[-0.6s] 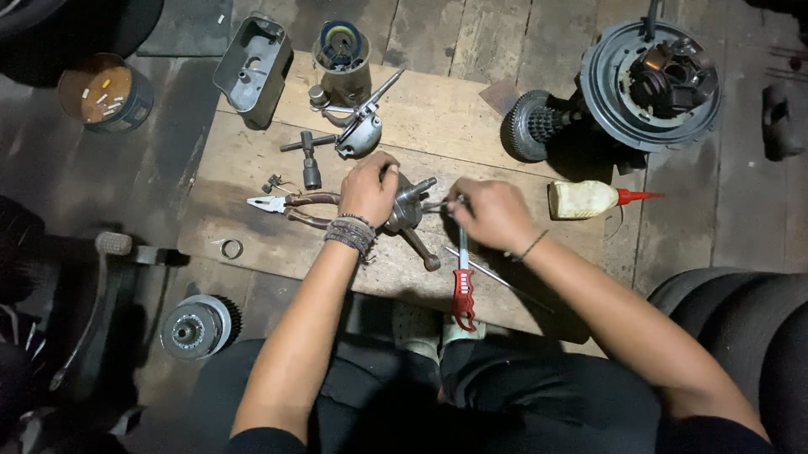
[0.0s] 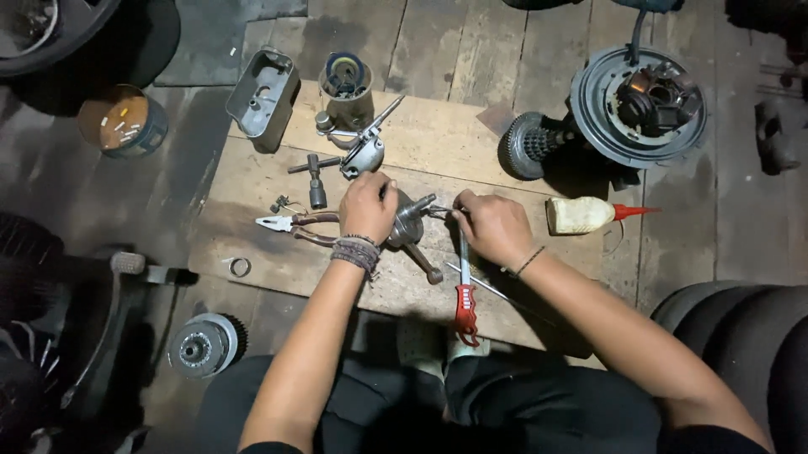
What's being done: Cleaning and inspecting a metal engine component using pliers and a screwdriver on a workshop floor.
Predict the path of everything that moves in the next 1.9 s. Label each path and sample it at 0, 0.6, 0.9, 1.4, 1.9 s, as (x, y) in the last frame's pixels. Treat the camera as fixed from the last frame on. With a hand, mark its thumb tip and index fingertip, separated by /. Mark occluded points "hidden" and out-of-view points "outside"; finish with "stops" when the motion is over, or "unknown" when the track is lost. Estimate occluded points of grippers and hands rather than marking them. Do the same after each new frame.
left hand: (393, 183)/(389, 187) (406, 196)/(397, 181) stops
right hand: (461, 217)/(464, 209) (452, 222)/(454, 222) (461, 218)/(463, 210) (460, 222)/(459, 217) (450, 229)/(448, 225)

